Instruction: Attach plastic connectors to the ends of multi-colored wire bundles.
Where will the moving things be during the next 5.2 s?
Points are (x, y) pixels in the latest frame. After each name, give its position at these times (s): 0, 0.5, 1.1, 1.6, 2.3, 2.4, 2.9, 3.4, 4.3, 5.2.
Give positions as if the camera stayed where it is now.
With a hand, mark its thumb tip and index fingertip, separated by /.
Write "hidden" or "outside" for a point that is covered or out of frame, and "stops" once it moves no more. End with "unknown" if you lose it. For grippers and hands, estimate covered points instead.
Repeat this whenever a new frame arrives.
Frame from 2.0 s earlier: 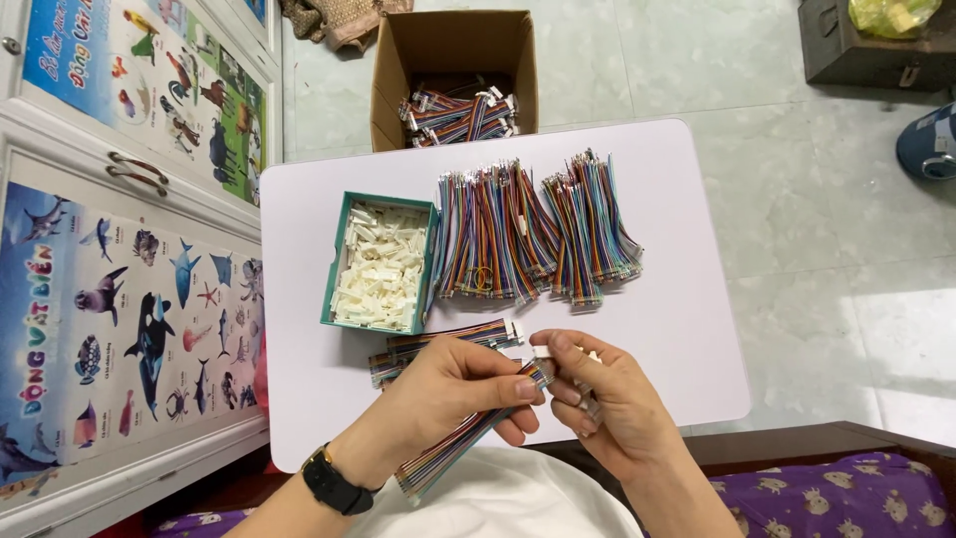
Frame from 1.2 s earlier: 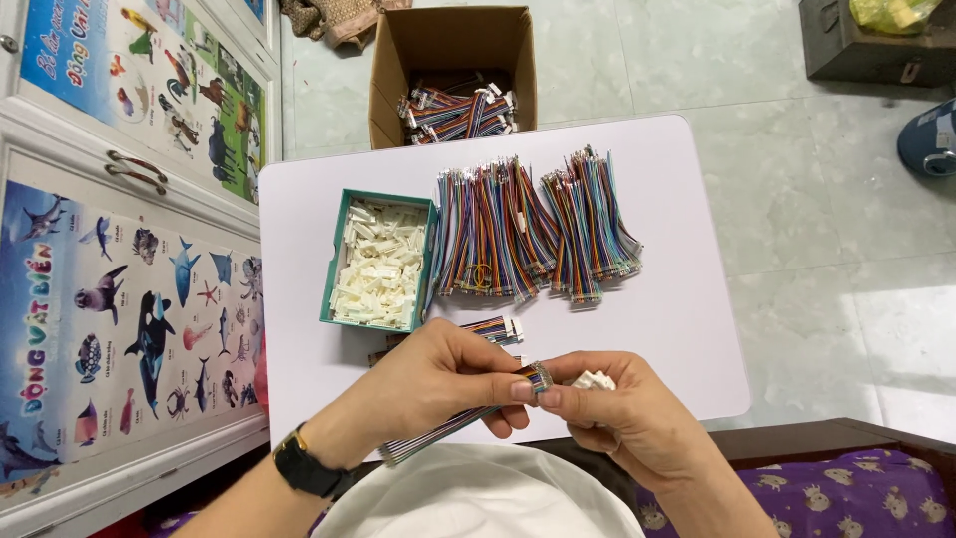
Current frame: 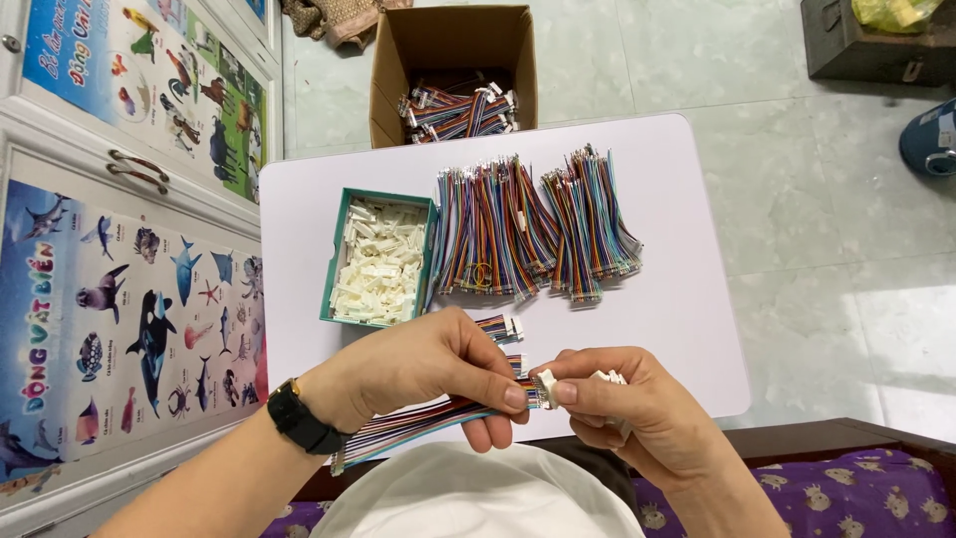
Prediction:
multi-colored wire bundle: (438, 418) (436, 411) (441, 407) (431, 412) (446, 407) (447, 408) (451, 406) (441, 387) (445, 366) (450, 366)
handful of white plastic connectors: (609, 384) (610, 373) (600, 377) (586, 386) (602, 371) (597, 369) (599, 373) (588, 373) (603, 378) (597, 383)
white plastic connector: (547, 386) (546, 376) (537, 369) (525, 381) (538, 373) (536, 372) (535, 373) (534, 367) (521, 364) hidden
left hand: (518, 404)/(518, 421) (518, 399)/(517, 411) (519, 398)/(515, 411) (508, 395)/(502, 422) (516, 351)/(517, 372) (514, 348)/(519, 367) (517, 369)/(516, 389) (513, 372)/(507, 397) (497, 361)/(492, 371) (558, 334)/(567, 337)
right hand: (561, 393)/(544, 382) (559, 386)/(544, 371) (545, 387)/(537, 371) (533, 395)/(524, 386) (550, 374)/(536, 363) (548, 374)/(535, 363) (548, 379)/(535, 368) (541, 381)/(535, 370) (591, 327)/(572, 345) (570, 353)/(558, 357)

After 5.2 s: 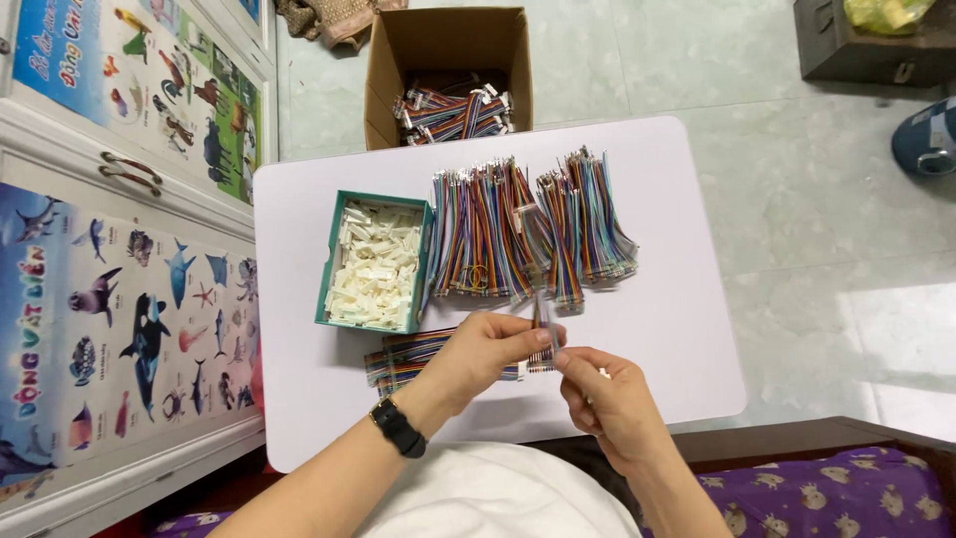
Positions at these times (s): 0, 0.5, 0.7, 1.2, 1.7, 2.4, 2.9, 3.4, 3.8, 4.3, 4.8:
multi-colored wire bundle: (539, 296) (522, 310) (496, 337) (503, 412) (495, 417) (493, 413) (494, 411) (481, 412) (471, 432) (454, 442) (416, 374)
handful of white plastic connectors: (592, 389) (589, 392) (578, 419) (626, 358) (602, 392) (617, 366) (610, 368) (585, 403) (589, 431) (599, 419) (611, 362)
white plastic connector: hidden hidden hidden hidden hidden hidden hidden hidden (540, 381) (535, 395) (493, 422)
left hand: (552, 340)/(562, 343) (534, 335)/(543, 336) (491, 273)/(513, 276) (540, 377)/(544, 386) (536, 381)/(547, 387) (533, 368)/(547, 376) (536, 368)/(552, 373) (523, 364)/(541, 367) (515, 404)/(532, 402) (508, 421)/(523, 427) (452, 341)/(472, 343)
right hand: (565, 358)/(553, 362) (533, 391)/(522, 399) (520, 420)/(508, 431) (570, 340)/(551, 360) (572, 333)/(574, 385) (555, 336)/(535, 344) (567, 331)/(533, 347) (574, 331)/(530, 344) (555, 385)/(526, 371) (548, 414)/(523, 406) (558, 346)/(547, 364)

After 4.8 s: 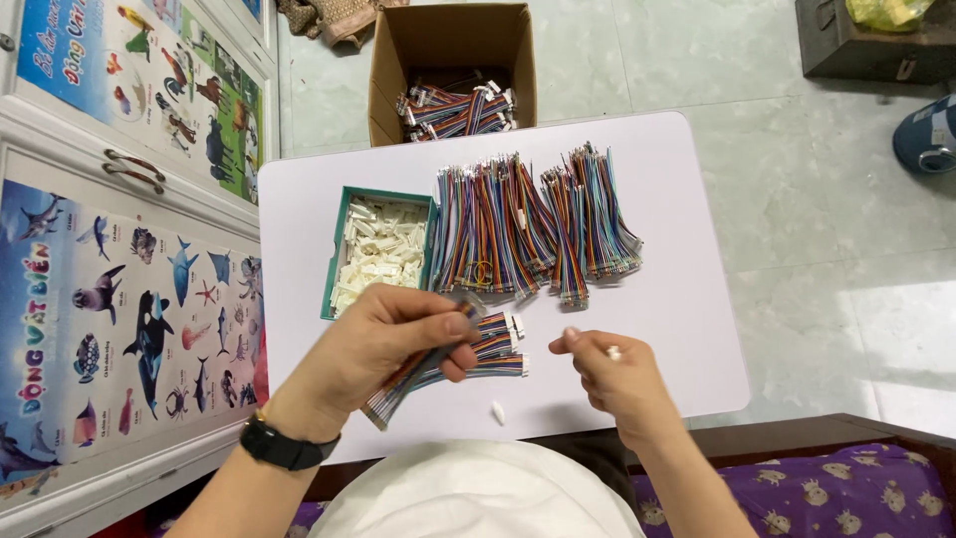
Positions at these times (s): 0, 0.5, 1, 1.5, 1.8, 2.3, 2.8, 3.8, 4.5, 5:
multi-colored wire bundle: (421, 363) (420, 403) (439, 421) (432, 420) (429, 420) (428, 409) (434, 402) (448, 382) (444, 343) hidden
handful of white plastic connectors: (614, 354) (598, 366) (579, 381) (597, 384) (597, 380) (601, 381) (605, 382) (591, 368) (622, 328) (572, 390)
white plastic connector: (497, 411) (509, 404) (521, 397) (533, 390) (535, 386) (537, 386) (538, 378) (537, 362) (512, 329) hidden
left hand: (457, 330)/(476, 333) (469, 376)/(481, 383) (504, 401)/(515, 408) (501, 408)/(506, 423) (501, 408)/(506, 424) (504, 402)/(506, 417) (512, 401)/(507, 413) (513, 384)/(504, 404) (497, 350)/(497, 332) (523, 305)/(547, 307)
right hand: (561, 338)/(550, 356) (496, 415)/(502, 414) (532, 384)/(514, 369) (547, 399)/(526, 378) (547, 396)/(526, 376) (551, 393)/(527, 370) (548, 390)/(534, 371) (545, 376)/(537, 361) (591, 309)/(590, 312) (558, 330)/(544, 338)

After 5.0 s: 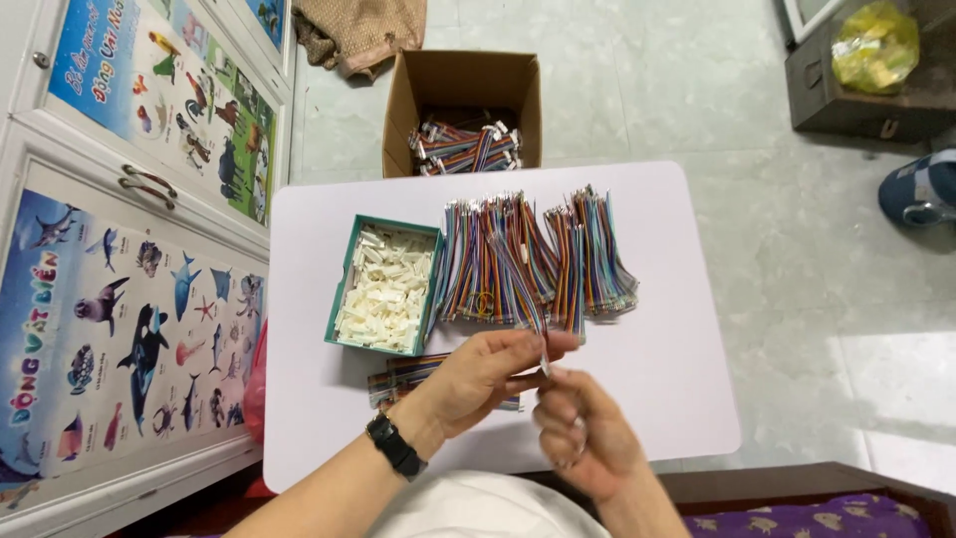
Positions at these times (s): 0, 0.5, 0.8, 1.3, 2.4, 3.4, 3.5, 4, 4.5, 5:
multi-colored wire bundle: (532, 311) (533, 316) (518, 320) (505, 410) (478, 410) (463, 397) stops
handful of white plastic connectors: (578, 430) (589, 390) (576, 402) (619, 355) (571, 393) (584, 368) (592, 377) (602, 395) stops
left hand: (534, 345)/(556, 348) (534, 376)/(553, 366) (530, 361)/(541, 364) (545, 354)/(553, 353) (532, 369)/(538, 371) (528, 376)/(540, 369) (528, 376)/(540, 369) (523, 387)/(533, 386) (526, 390)/(534, 392) (529, 391)/(534, 394)
right hand: (565, 370)/(552, 377) (544, 382)/(536, 393) (533, 397)/(538, 417) (568, 339)/(549, 346) (556, 358)/(537, 338) (546, 366)/(529, 357) (551, 368)/(532, 357) (564, 371)/(542, 349) stops

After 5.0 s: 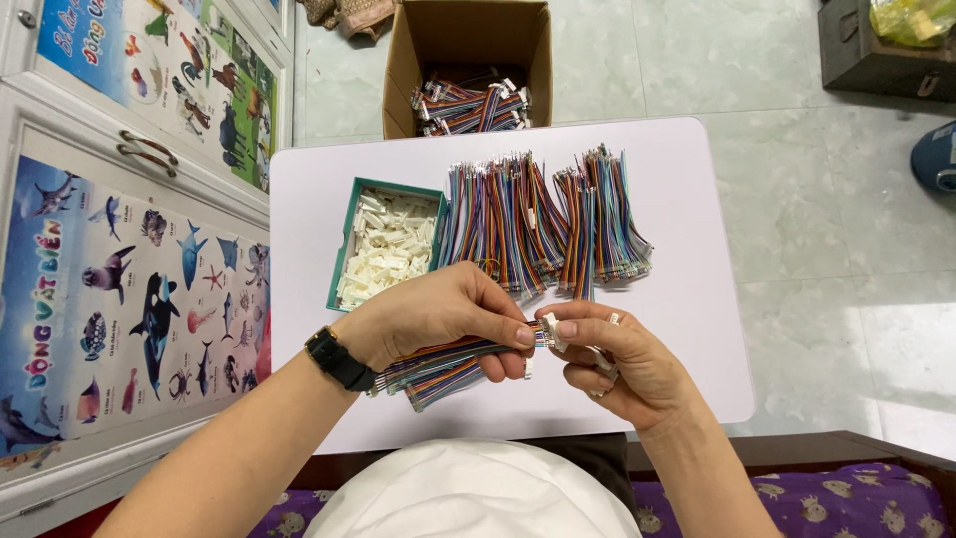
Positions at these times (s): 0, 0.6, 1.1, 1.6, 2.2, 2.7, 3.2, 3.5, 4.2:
multi-colored wire bundle: (457, 354) (457, 354) (457, 355) (461, 364) (457, 343) (449, 333) hidden hidden hidden
multi-colored wire bundle: hidden hidden hidden hidden hidden (590, 247) (563, 256) (553, 286) (516, 352)
handful of white plastic connectors: (603, 350) (606, 333) (607, 329) (607, 340) (586, 333) hidden hidden hidden hidden
white plastic connector: (551, 329) (547, 328) (549, 333) (551, 338) (546, 329) (520, 324) hidden hidden hidden
left hand: (525, 342)/(532, 346) (524, 341)/(530, 345) (525, 347)/(530, 352) (530, 349)/(529, 370) (525, 340)/(513, 359) (504, 339)/(509, 319) (557, 307)/(557, 301) (565, 294)/(567, 295) (559, 300)/(568, 305)
right hand: (567, 328)/(545, 307) (562, 328)/(545, 309) (557, 335)/(549, 317) (553, 349)/(551, 338) (546, 335)/(548, 324) (593, 301)/(590, 309) (569, 318)/(571, 321) (547, 337)/(544, 345) (596, 302)/(570, 308)

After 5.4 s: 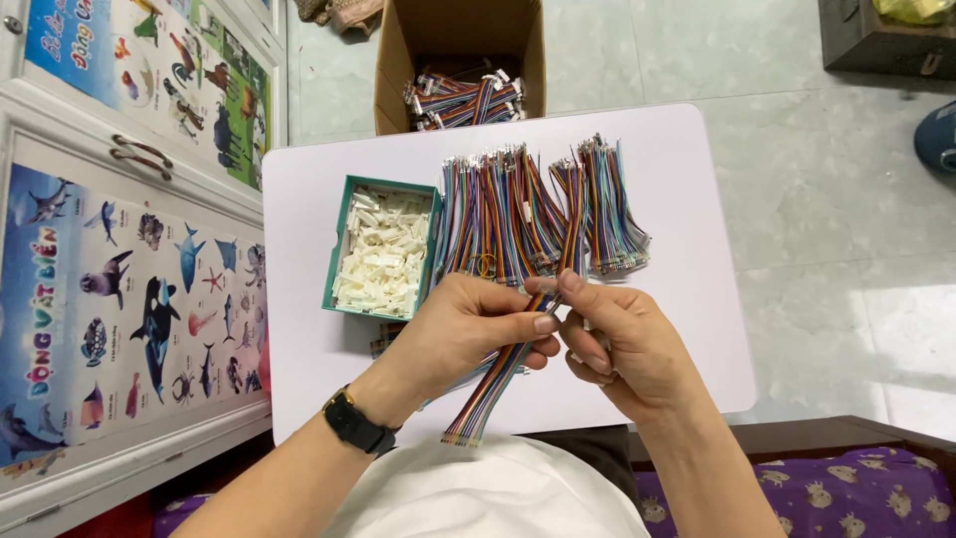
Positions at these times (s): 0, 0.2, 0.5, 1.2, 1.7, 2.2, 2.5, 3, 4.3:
multi-colored wire bundle: (500, 371) (496, 369) (492, 367) (492, 376) (474, 386) (474, 358) (483, 341) (473, 323) (453, 359)
handful of white plastic connectors: hidden hidden hidden hidden (578, 354) (586, 344) (577, 331) (595, 347) (610, 366)
white plastic connector: hidden hidden hidden hidden (556, 305) (564, 299) (551, 284) (543, 306) (549, 334)
left hand: (543, 328)/(547, 324) (538, 325)/(544, 321) (539, 325)/(544, 321) (531, 318)/(542, 323) (523, 351)/(532, 345) (528, 352)/(536, 339) (540, 327)/(549, 313) (526, 304)/(535, 299) (520, 351)/(527, 353)
right hand: (573, 275)/(539, 302) (579, 292)/(547, 310) (578, 295)/(549, 301) (551, 281)/(533, 304) (572, 309)/(544, 293) (577, 286)/(548, 292) (565, 273)/(540, 287) (553, 309)/(536, 312) (567, 333)/(547, 314)

